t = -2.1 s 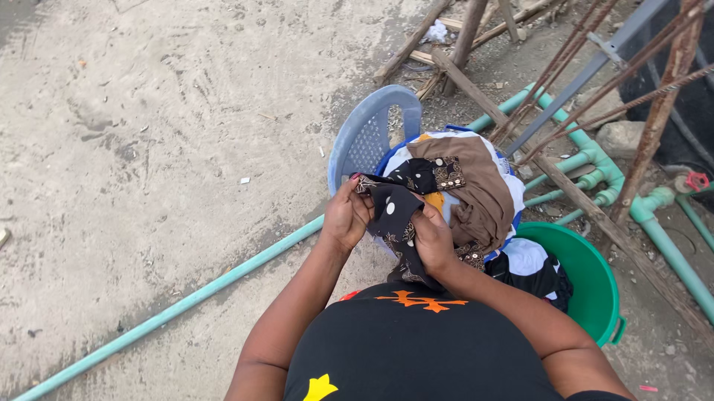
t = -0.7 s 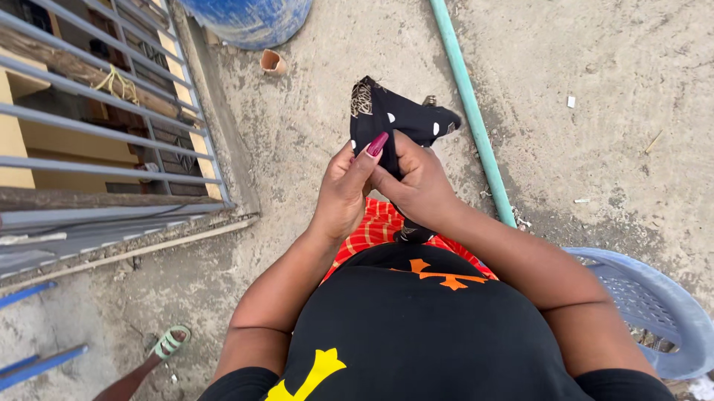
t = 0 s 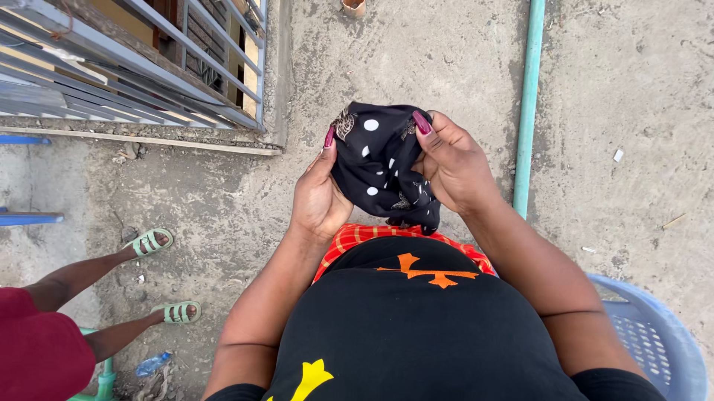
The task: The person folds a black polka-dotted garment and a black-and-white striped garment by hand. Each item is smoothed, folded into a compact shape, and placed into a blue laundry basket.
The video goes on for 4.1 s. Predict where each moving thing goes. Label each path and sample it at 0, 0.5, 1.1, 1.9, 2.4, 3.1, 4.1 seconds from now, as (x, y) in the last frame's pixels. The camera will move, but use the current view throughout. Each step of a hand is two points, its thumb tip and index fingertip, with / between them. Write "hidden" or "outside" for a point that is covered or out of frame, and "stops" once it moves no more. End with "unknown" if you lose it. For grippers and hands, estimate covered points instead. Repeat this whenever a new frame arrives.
black polka-dotted garment: (383, 162) (370, 170) (357, 237) (354, 225) (358, 256) (336, 244) (341, 265)
left hand: (328, 141)/(351, 132) (321, 131)/(342, 141) (351, 203)/(356, 205) (327, 151)/(341, 160) (350, 209)/(364, 197) (337, 194)/(354, 204) (326, 174)/(324, 184)
right hand: (424, 125)/(407, 124) (454, 139)/(441, 127) (394, 201)/(386, 196) (415, 266)/(417, 258) (427, 269)/(415, 259) (366, 285)/(369, 273) (417, 303)/(408, 286)

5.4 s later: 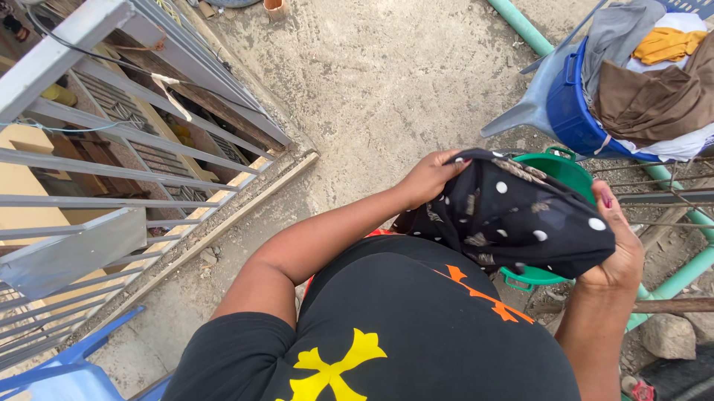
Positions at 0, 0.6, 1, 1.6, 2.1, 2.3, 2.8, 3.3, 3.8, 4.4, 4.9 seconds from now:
black polka-dotted garment: (508, 214) (499, 203) (486, 200) (502, 163) (512, 138) (491, 131) (510, 88) (514, 61) (509, 55) (510, 63) (496, 33)
left hand: (469, 160)/(483, 158) (487, 137)/(496, 152) (489, 132)/(497, 146) (413, 116)/(419, 110) (427, 50)/(438, 59) (461, 43)/(467, 58) (493, 29)/(504, 35) (443, 49)/(446, 41) (473, 13)/(485, 25) (477, 68)/(470, 39) (455, 18)/(456, 32)
right hand: (607, 199)/(598, 181) (565, 188)/(577, 159) (522, 193)/(526, 179) (620, 119)/(600, 106) (660, 120)/(652, 111) (566, 112)/(574, 105) (555, 39)/(538, 45) outside (572, 0)/outside (556, 14)/(539, 17) outside

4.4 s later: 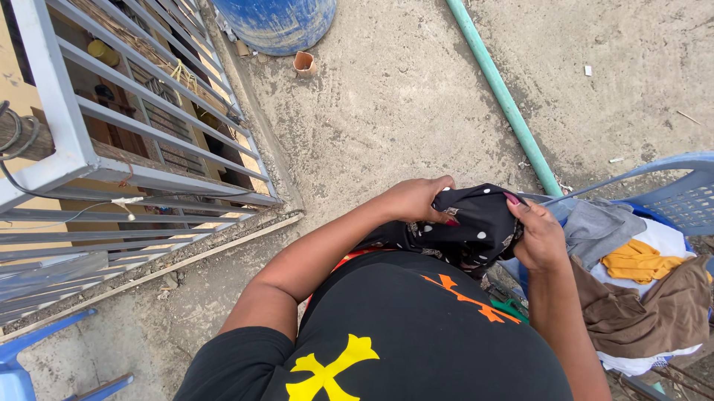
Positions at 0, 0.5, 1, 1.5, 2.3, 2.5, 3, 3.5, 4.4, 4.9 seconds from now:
black polka-dotted garment: (471, 228) (466, 197) (441, 206) (469, 226) (464, 202) (468, 203) (442, 200) (465, 210) (513, 231) (516, 237)
left hand: (441, 222)/(444, 192) (434, 172)/(435, 179) (470, 172)/(475, 183) (446, 214)/(447, 189) (425, 142)/(443, 123) (425, 192)/(436, 167) (465, 169)/(458, 171) (451, 189)/(452, 167) (435, 212)/(450, 201) (430, 158)/(443, 161)
right hand: (516, 204)/(502, 200) (567, 188)/(545, 178) (489, 200)/(479, 190) (526, 204)/(514, 199) (574, 193)/(561, 182) (587, 188)/(565, 180) (507, 202)/(502, 191) (527, 189)/(510, 188) (613, 206)/(599, 189) (645, 220)/(633, 217)

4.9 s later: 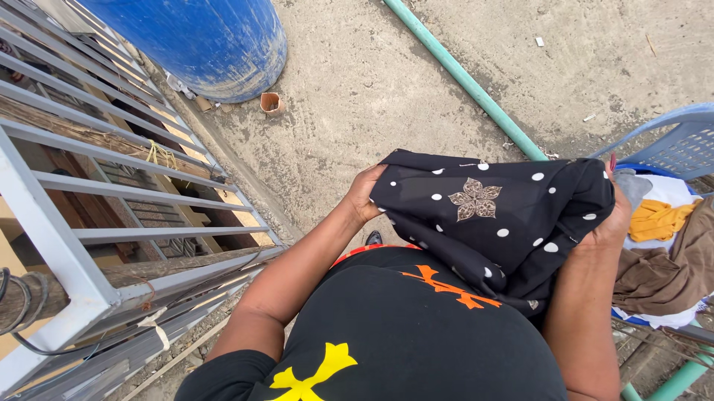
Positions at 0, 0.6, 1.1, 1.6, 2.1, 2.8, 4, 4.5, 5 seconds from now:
black polka-dotted garment: (491, 217) (432, 194) (414, 179) (429, 218) (425, 214) (413, 197) (406, 171) (412, 171) (423, 183)
left hand: (390, 163)/(404, 163) (390, 146)/(426, 148) (384, 158)/(393, 159) (429, 188)/(437, 188) (422, 172)/(421, 171) (384, 162)/(394, 144) (389, 150)/(402, 149) (387, 152)/(402, 145) (413, 179)/(417, 178)
right hand: (606, 169)/(593, 169) (458, 193)/(459, 179) (467, 169)/(464, 175) (443, 187)/(443, 185) (447, 202)/(444, 195) (440, 208)/(447, 191) (418, 202)/(417, 202) (425, 191)/(423, 190) (473, 159)/(465, 163)

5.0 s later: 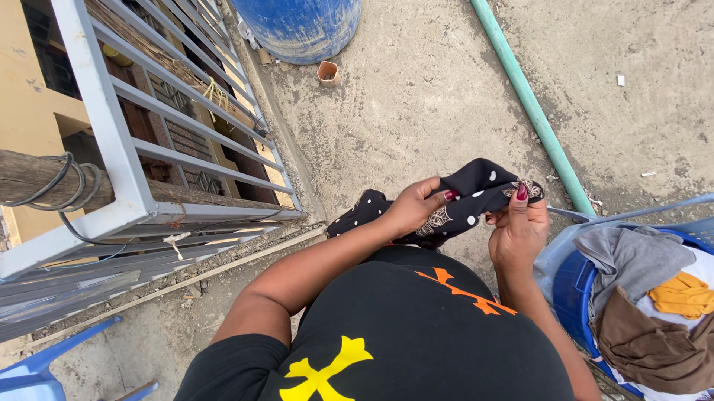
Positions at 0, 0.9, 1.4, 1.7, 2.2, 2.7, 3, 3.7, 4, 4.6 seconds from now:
black polka-dotted garment: (460, 203) (470, 204) (474, 210) (485, 217) (472, 203) (463, 212) (456, 212) (455, 197) (466, 206) (437, 189)
left hand: (450, 196)/(453, 195) (466, 239)/(457, 212) (448, 188)/(456, 186) (462, 216)/(458, 201) (421, 163)/(419, 148) (474, 189)/(482, 188) (478, 200)/(482, 180) (445, 194)/(453, 170) (463, 184)/(475, 182) (471, 205)/(480, 192)
right hand: (522, 194)/(512, 196) (525, 194)/(520, 188) (558, 207)/(556, 199) (582, 210)/(573, 206) (588, 220)/(586, 209) (489, 218)/(492, 204) (504, 211)/(500, 207) (557, 202)/(548, 207) (547, 198)/(549, 194) (481, 216)/(477, 211)

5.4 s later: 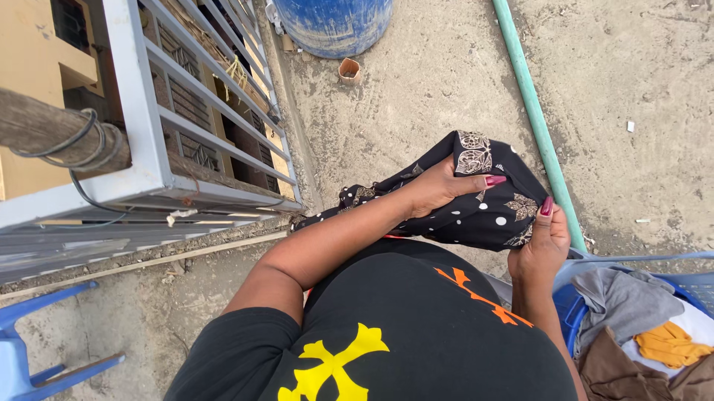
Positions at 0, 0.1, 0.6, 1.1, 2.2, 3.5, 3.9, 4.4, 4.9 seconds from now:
black polka-dotted garment: (469, 200) (475, 192) (487, 208) (473, 227) (406, 346) (461, 312) (465, 320) (481, 297) (472, 287)
left hand: (487, 184)/(490, 162) (494, 206)/(495, 167) (491, 210)/(494, 186) (471, 201)/(482, 195) (413, 348)/(428, 329) (455, 280)/(462, 276) (456, 271)/(446, 260) (452, 237)/(458, 243) (468, 274)/(468, 264)
right hand: (549, 208)/(536, 204) (550, 204)/(537, 200) (537, 211)/(528, 207) (524, 217)/(519, 215) (464, 356)/(458, 354) (509, 321)/(503, 310) (506, 305)/(507, 291) (508, 291)/(504, 272) (528, 271)/(515, 264)

